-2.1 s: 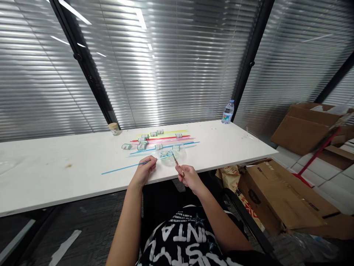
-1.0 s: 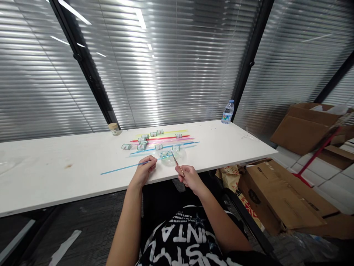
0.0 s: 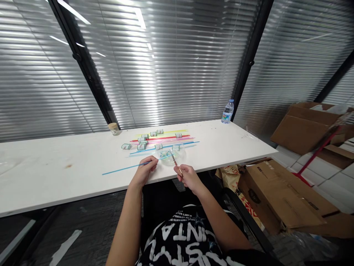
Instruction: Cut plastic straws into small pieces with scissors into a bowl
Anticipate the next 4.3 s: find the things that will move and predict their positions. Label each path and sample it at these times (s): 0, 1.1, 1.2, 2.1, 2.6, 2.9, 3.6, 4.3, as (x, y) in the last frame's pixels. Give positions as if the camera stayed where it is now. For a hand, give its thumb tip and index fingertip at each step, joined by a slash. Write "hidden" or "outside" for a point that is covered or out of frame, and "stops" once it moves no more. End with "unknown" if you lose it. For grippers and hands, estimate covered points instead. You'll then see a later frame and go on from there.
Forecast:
left hand: (158, 160)/(155, 165) (152, 154)/(148, 165) (152, 155)/(148, 165) (153, 155)/(146, 165) (153, 156)/(148, 165) stops

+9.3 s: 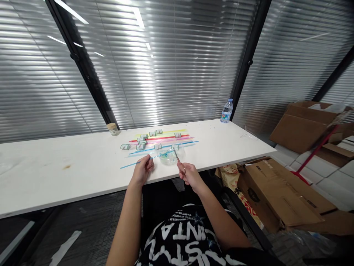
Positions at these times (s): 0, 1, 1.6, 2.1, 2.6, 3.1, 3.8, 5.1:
small metal scissors: (179, 160) (178, 162) (177, 163) (178, 163) (177, 163) (176, 163) (176, 163) (182, 133)
right hand: (177, 162)/(182, 172) (176, 163)/(183, 173) (176, 164)/(181, 174) (175, 164)/(182, 174) (174, 166)/(182, 175) (174, 165)/(182, 175) (174, 166)/(182, 176) (185, 137)/(186, 136)

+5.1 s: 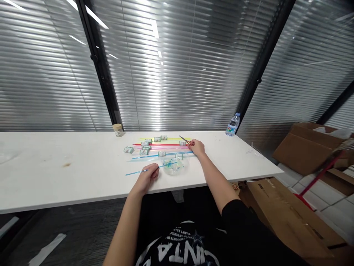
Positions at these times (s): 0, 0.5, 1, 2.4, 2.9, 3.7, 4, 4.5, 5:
small metal scissors: (188, 142) (186, 144) (191, 139) (180, 177) (179, 176) (179, 175) (180, 175) (177, 176) (177, 177)
right hand: (190, 147)/(191, 146) (190, 147)/(189, 146) (189, 141)/(190, 142) (175, 180)/(178, 189) (172, 178)/(177, 187) (172, 176)/(177, 186) (174, 175)/(178, 186) (170, 177)/(177, 187) (170, 179)/(177, 189)

